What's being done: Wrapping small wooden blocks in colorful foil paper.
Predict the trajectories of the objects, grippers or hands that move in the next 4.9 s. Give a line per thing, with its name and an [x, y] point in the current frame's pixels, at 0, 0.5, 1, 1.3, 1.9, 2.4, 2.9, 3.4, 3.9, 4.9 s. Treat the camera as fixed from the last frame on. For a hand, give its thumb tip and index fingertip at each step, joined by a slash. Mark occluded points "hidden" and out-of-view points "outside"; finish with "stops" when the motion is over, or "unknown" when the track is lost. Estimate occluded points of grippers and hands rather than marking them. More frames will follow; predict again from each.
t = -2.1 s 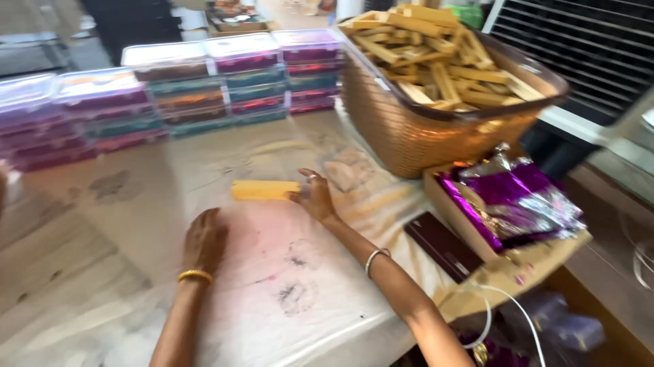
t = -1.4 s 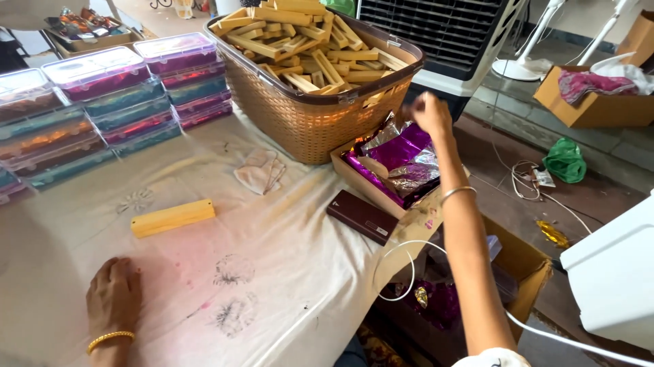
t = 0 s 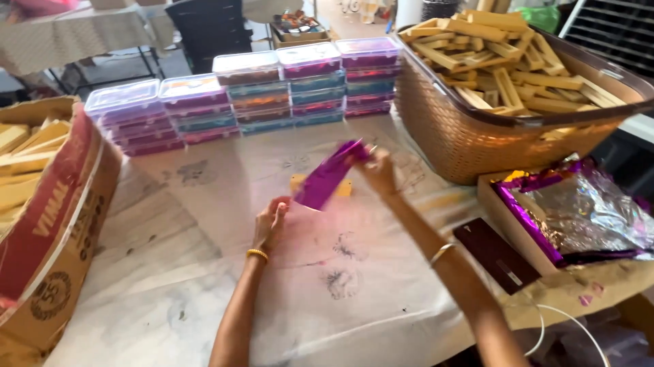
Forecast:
purple and silver foil sheet: [327, 175] [302, 190] [303, 201] [303, 205] [303, 201] [306, 213] [306, 219] [303, 234] [304, 229] [296, 218]
left hand: [284, 204]/[284, 197] [269, 194]/[263, 187] [277, 205]/[274, 200] [281, 206]/[277, 201] [276, 201]/[273, 201] [272, 203]/[266, 203] [274, 205]/[269, 204] [271, 201]/[253, 184] [321, 225]/[316, 217] [318, 249]/[308, 207]
right hand: [358, 152]/[363, 151] [323, 200]/[330, 179] [307, 213]/[310, 188] [311, 218]/[319, 182] [323, 215]/[322, 211] [301, 247]/[312, 238] [303, 245]/[298, 236] [295, 288]/[273, 271] [300, 290]/[294, 275] [342, 202]/[345, 183]

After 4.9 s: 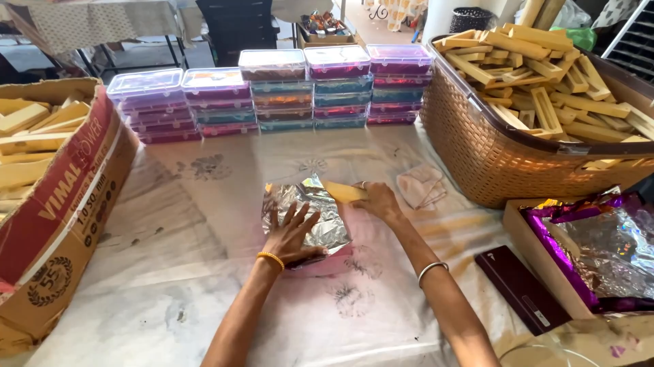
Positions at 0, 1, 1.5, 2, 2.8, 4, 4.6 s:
yellow wooden block: [341, 192] [324, 204] [323, 203] [326, 205] [322, 207] [322, 202] [315, 194]
purple and silver foil sheet: [305, 221] [331, 238] [333, 236] [333, 238] [331, 238] [320, 228] [314, 223]
left hand: [326, 254]/[317, 211] [350, 274]/[354, 231] [346, 248]/[335, 212] [331, 254]/[316, 194] [326, 255]/[315, 200] [301, 241]/[294, 195] [289, 226]/[300, 198]
right hand: [351, 206]/[354, 186] [342, 210]/[343, 191] [338, 208]/[336, 189] [334, 214]/[336, 193] [333, 204]/[333, 192] [332, 210]/[334, 194] [326, 205]/[326, 185]

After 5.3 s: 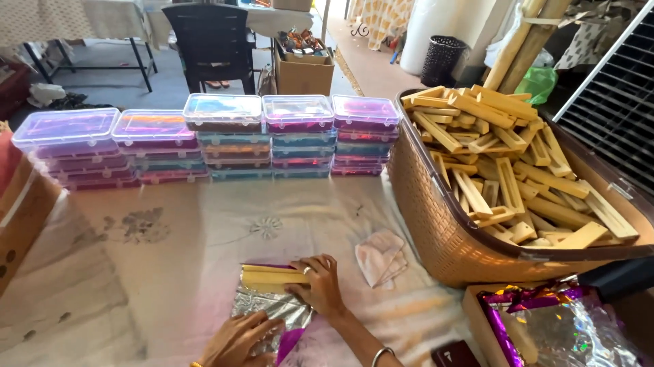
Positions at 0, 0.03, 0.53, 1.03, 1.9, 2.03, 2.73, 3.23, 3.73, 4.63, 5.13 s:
yellow wooden block: [276, 277] [276, 278] [295, 245] [309, 235] [297, 226] [301, 228] [296, 231] [294, 236] [292, 247] [296, 252] [296, 253]
purple and silver foil sheet: [269, 311] [269, 311] [297, 273] [320, 265] [304, 254] [308, 255] [306, 256] [303, 255] [301, 257] stops
left hand: [274, 358]/[279, 321] [273, 357]/[279, 321] [308, 319]/[313, 291] [355, 327]/[366, 294] [334, 322]/[347, 283] [337, 327]/[349, 286] [287, 233]/[259, 208] [285, 238]/[265, 213] [285, 250]/[271, 219] [268, 254]/[282, 228] [282, 265]/[286, 238]
right hand: [286, 290]/[291, 264] [287, 290]/[291, 264] [308, 254]/[312, 231] [322, 237]/[322, 215] [310, 228]/[312, 215] [312, 231]/[315, 219] [310, 241]/[315, 221] [303, 249]/[311, 224] [304, 252]/[311, 235] stops

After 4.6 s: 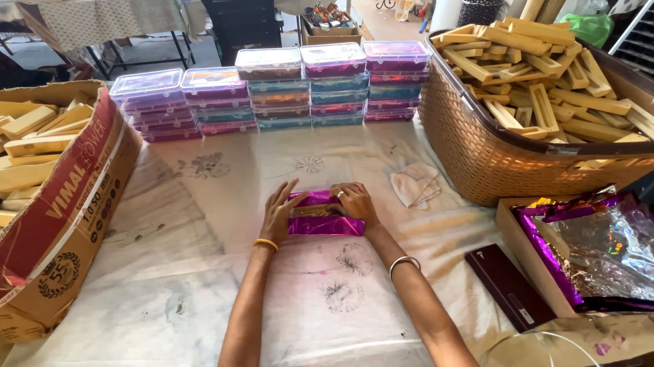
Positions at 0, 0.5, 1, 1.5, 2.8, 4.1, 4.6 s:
left hand: [290, 210]/[304, 185] [302, 221]/[307, 195] [293, 205]/[297, 186] [299, 231]/[313, 216] [314, 237]/[315, 224] [316, 236]/[319, 201] [317, 236]/[318, 217]
right hand: [327, 207]/[331, 192] [326, 204]/[335, 191] [327, 203]/[335, 195] [327, 209]/[330, 192] [325, 213]/[331, 209] [328, 203]/[333, 196] [331, 222]/[340, 200]

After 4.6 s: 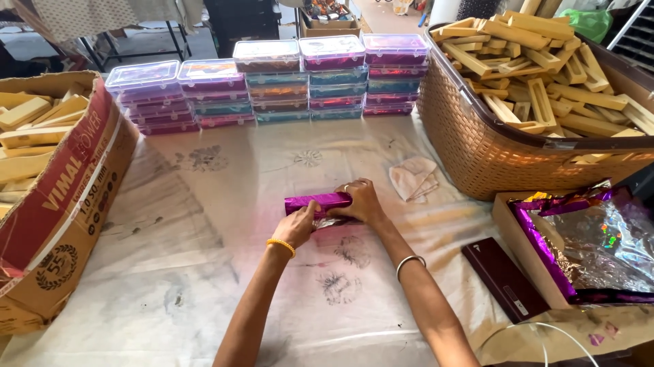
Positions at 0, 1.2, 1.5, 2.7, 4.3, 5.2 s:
purple and silver foil sheet: [319, 205] [320, 202] [318, 197] [335, 181] [343, 201] [343, 201]
left hand: [314, 229]/[316, 210] [310, 215]/[317, 203] [310, 214]/[315, 194] [333, 233]/[325, 220] unknown
right hand: [329, 215]/[338, 193] [332, 208]/[335, 182] [329, 208]/[335, 183] [345, 196]/[356, 180] [523, 125]/[559, 109] [523, 121]/[548, 76]

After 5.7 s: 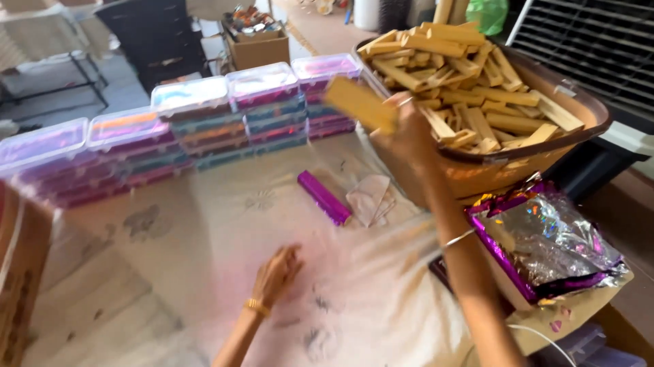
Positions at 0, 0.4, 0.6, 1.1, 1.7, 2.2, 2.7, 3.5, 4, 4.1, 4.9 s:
purple and silver foil sheet: [324, 198] [324, 198] [324, 198] [324, 198] [324, 198] [301, 162] [325, 163] stops
slotted wooden block: [360, 108] [254, 207] [246, 209] [265, 214] [276, 204] [275, 200] [262, 198] [267, 204] stops
slotted wooden block: [362, 100] [257, 184] [281, 186] [260, 177] stops
small pale cloth: [370, 200] [370, 200] [370, 200] [333, 176] [315, 166] [303, 177] [288, 170] [243, 197] [264, 190] [250, 195] [228, 206]
left hand: [301, 259]/[297, 246] [270, 212]/[270, 208] [261, 214]/[263, 209] [272, 217]/[266, 211] [276, 216]/[264, 206] [273, 223]/[263, 206] [260, 219]/[248, 202] [253, 218]/[242, 198] [257, 218]/[249, 200] [257, 217]/[249, 199] [252, 222]/[228, 193]
right hand: [376, 132]/[389, 104] [284, 193]/[286, 198] [297, 196]/[305, 193] [337, 178]/[344, 164] [332, 169]/[339, 163] [320, 183]/[320, 171] [311, 172]/[309, 165] [270, 208]/[262, 204] [283, 202]/[277, 197] [274, 207]/[267, 204] [254, 220]/[240, 206]

